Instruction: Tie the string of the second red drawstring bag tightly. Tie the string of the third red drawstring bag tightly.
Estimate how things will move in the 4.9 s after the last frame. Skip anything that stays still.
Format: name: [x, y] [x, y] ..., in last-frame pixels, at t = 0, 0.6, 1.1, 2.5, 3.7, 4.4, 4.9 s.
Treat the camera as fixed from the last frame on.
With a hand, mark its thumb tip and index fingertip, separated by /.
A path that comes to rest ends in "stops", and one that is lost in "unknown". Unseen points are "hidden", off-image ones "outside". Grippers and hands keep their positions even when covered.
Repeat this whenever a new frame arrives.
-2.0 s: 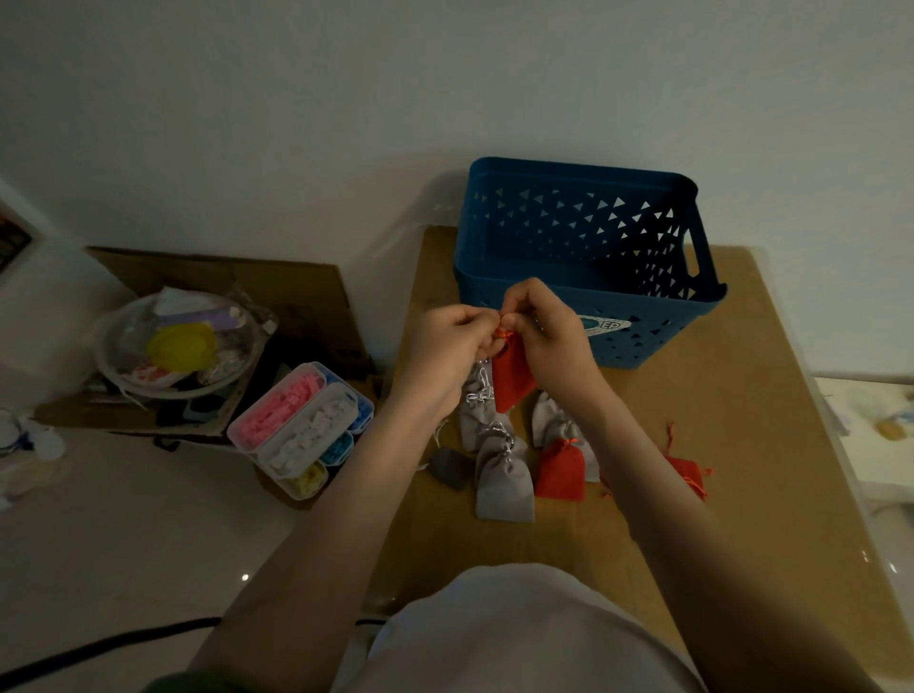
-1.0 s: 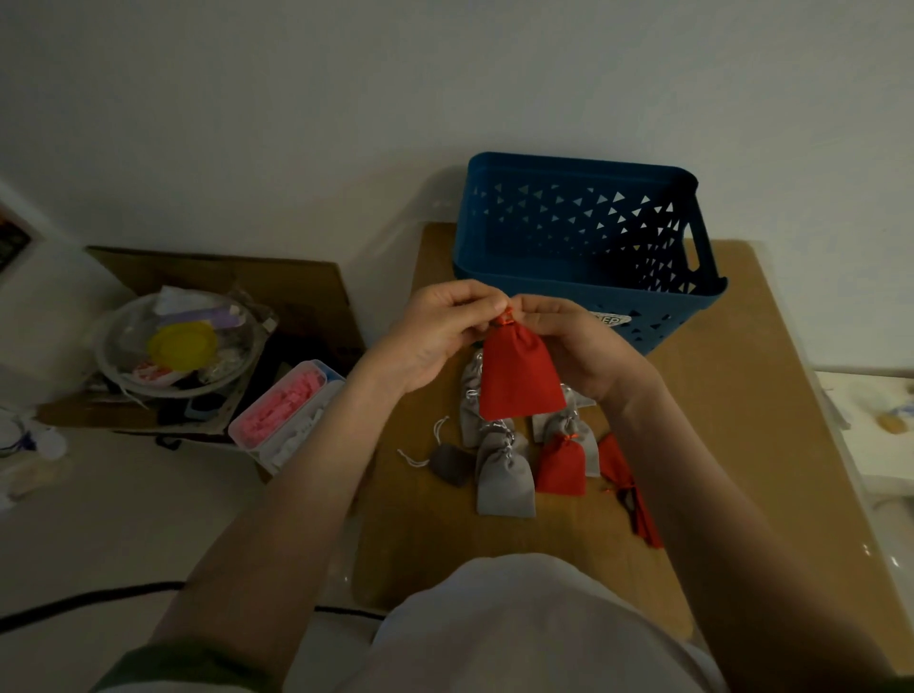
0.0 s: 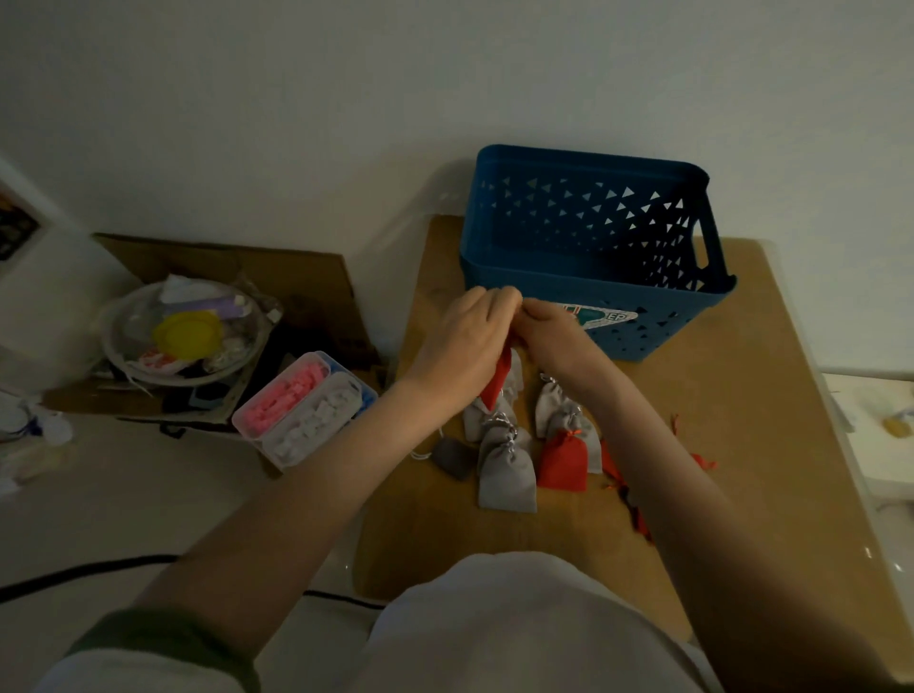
red drawstring bag: [497, 380] [507, 336] [554, 365] [593, 466] [573, 466] stops
red drawstring bag: [643, 520] [643, 520] [643, 520] [674, 495] [613, 410] [536, 379] [551, 350]
left hand: [505, 317]/[511, 315] [522, 322]/[503, 303] [541, 348]/[541, 347] [595, 412]/[590, 429] [578, 360]/[584, 384] [519, 331]/[522, 335] [533, 316]/[543, 337]
right hand: [507, 311]/[499, 335] [526, 330]/[527, 336] [554, 350]/[550, 358] [665, 457]/[699, 455] [648, 394]/[641, 413] [558, 329]/[559, 331] [533, 295]/[530, 294]

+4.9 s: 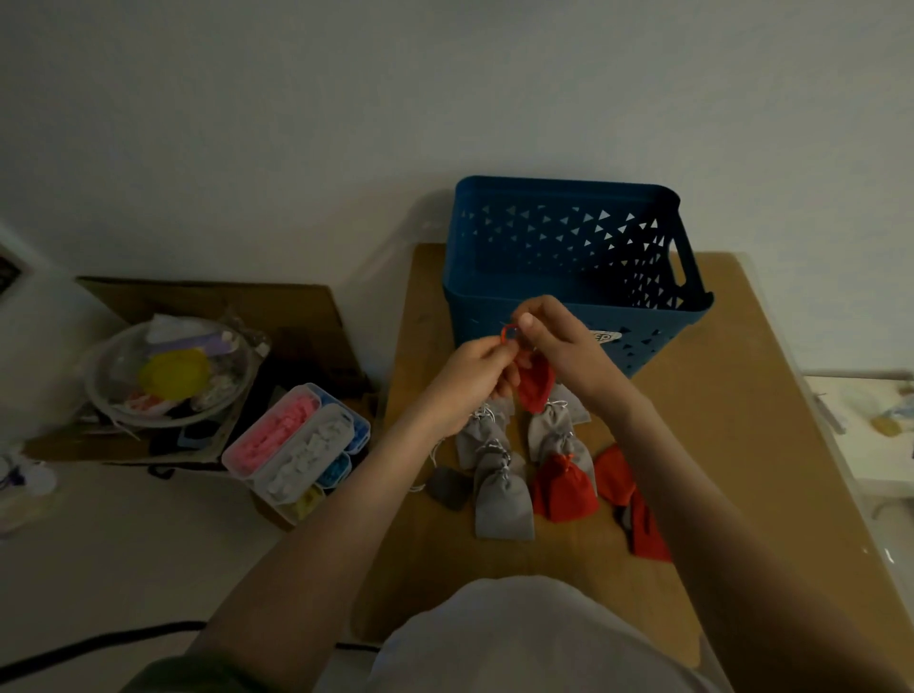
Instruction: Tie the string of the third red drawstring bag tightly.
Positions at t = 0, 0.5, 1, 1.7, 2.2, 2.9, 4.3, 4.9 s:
red drawstring bag: [534, 383] [539, 411] [533, 406] [507, 380] [487, 395] [495, 392] [491, 372] [497, 384]
left hand: [517, 345]/[528, 365] [508, 350]/[519, 359] [507, 348]/[502, 344] [471, 346]/[471, 359] [484, 346]/[493, 365] [492, 337]/[493, 337] [486, 344]/[487, 340] [491, 345]/[493, 359]
right hand: [515, 324]/[512, 324] [511, 368]/[502, 345] [524, 351]/[500, 345] [552, 367]/[552, 367] [501, 366]/[487, 369] [508, 339]/[499, 350] [503, 334]/[500, 348] [511, 324]/[506, 344]

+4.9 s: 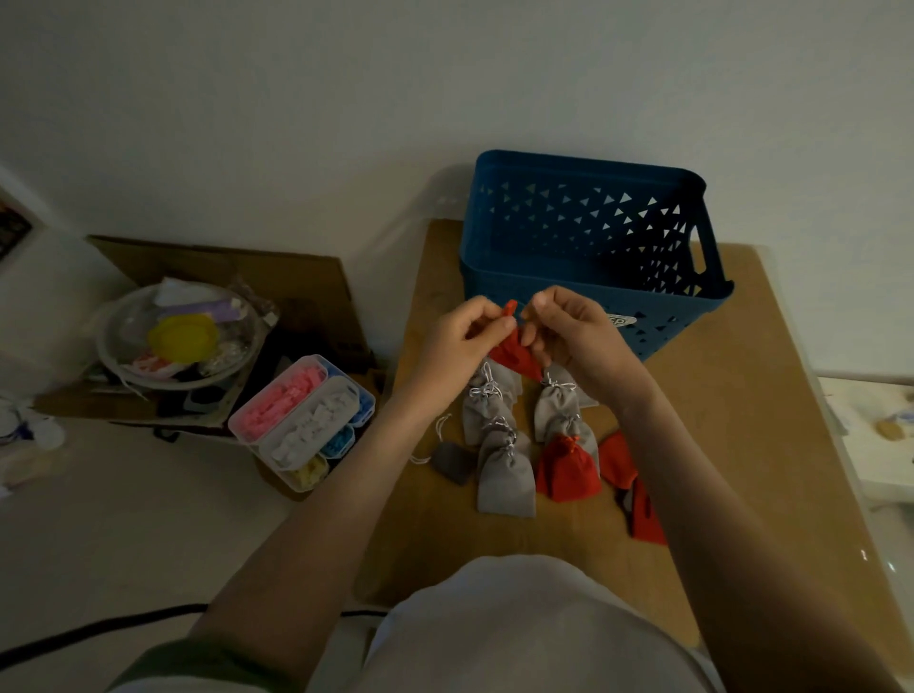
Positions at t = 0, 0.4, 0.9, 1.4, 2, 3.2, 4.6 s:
red drawstring bag: [517, 354] [518, 344] [494, 374] [503, 379] [500, 374] [514, 377] [531, 366]
left hand: [509, 320]/[510, 333] [493, 297]/[496, 304] [497, 309]/[502, 322] [498, 316]/[507, 335] [491, 308]/[503, 310] [505, 323]/[511, 323] [504, 305]/[520, 303]
right hand: [531, 299]/[524, 318] [531, 310]/[530, 326] [536, 314]/[543, 344] [509, 321]/[501, 324] [505, 321]/[498, 309] [510, 321]/[509, 300] [511, 313]/[504, 326]

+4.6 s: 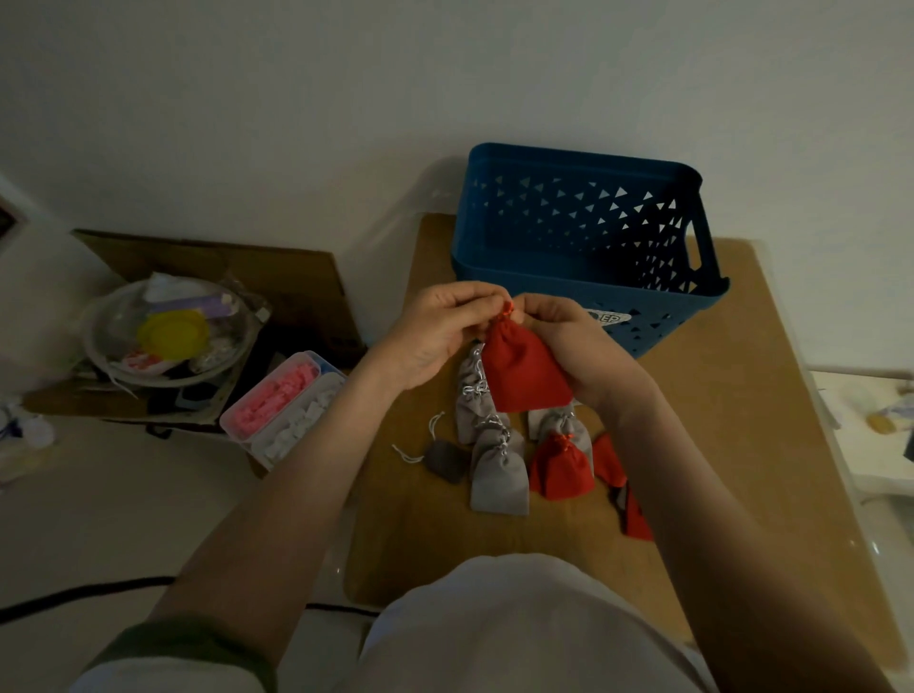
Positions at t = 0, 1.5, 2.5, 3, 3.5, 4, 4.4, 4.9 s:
red drawstring bag: [523, 367] [499, 386] [494, 394] [494, 370] [504, 369] [504, 379] [518, 378] [562, 393]
left hand: [496, 304]/[512, 302] [478, 340]/[481, 343] [488, 345]/[482, 346] [485, 324]/[487, 318] [493, 324]/[491, 324] [499, 321]/[486, 309] [508, 320]/[504, 320] [540, 355]/[540, 369]
right hand: [502, 312]/[495, 327] [490, 348]/[488, 351] [492, 344]/[485, 350] [497, 322]/[483, 328] [501, 325]/[501, 332] [505, 323]/[505, 333] [516, 329]/[516, 342] [570, 361]/[560, 357]

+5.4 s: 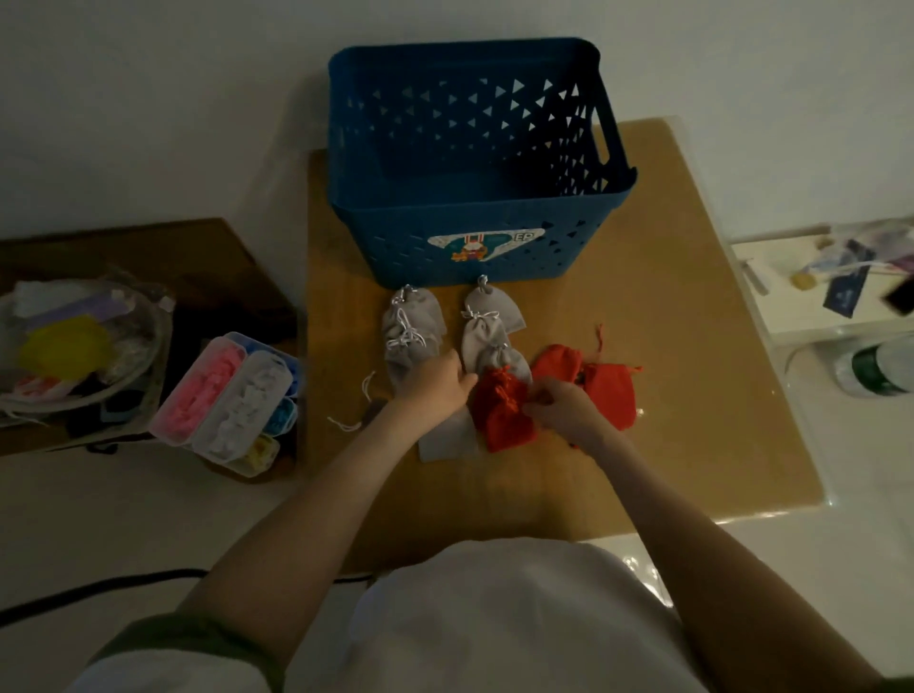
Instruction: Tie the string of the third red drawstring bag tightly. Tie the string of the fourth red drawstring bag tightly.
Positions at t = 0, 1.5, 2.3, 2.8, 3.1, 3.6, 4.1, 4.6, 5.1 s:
red drawstring bag: [611, 394] [472, 337] [422, 289] [399, 334] [427, 329] [425, 324] [434, 329] [402, 327] [405, 339]
left hand: [473, 368]/[461, 370] [444, 282]/[462, 298] [388, 255]/[406, 271] [391, 268]/[404, 297] [412, 298]/[422, 308] [393, 262]/[414, 289] [397, 259]/[413, 273] [387, 263]/[398, 267] [392, 268]/[394, 267]
right hand: [526, 412]/[528, 405] [493, 289]/[499, 307] [460, 266]/[478, 292] [420, 282]/[414, 286] [401, 282]/[392, 283] [415, 273]/[410, 278] [402, 289]/[401, 272] [413, 280]/[406, 287] [408, 289]/[410, 295]

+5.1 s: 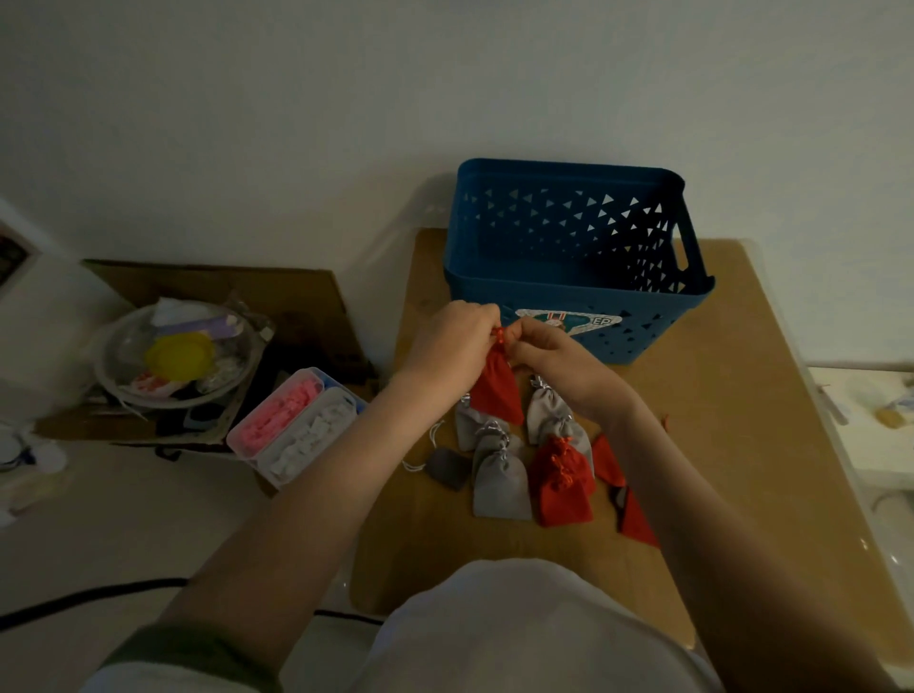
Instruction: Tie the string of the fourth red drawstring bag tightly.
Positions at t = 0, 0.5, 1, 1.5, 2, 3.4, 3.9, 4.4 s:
red drawstring bag: [497, 386] [501, 385] [524, 363] [515, 355] [506, 360] [486, 379] [495, 372] [487, 368]
left hand: [493, 326]/[494, 326] [500, 318]/[494, 320] [483, 322]/[485, 325] [467, 320]/[471, 345] [452, 322]/[462, 351] [489, 313]/[496, 316] [496, 311]/[496, 330] [476, 305]/[492, 319]
right hand: [503, 345]/[506, 349] [501, 333]/[493, 336] [549, 306]/[547, 334] [549, 311]/[542, 331] [559, 322]/[549, 332] [501, 326]/[500, 335] [504, 310]/[486, 309] [500, 313]/[491, 290]

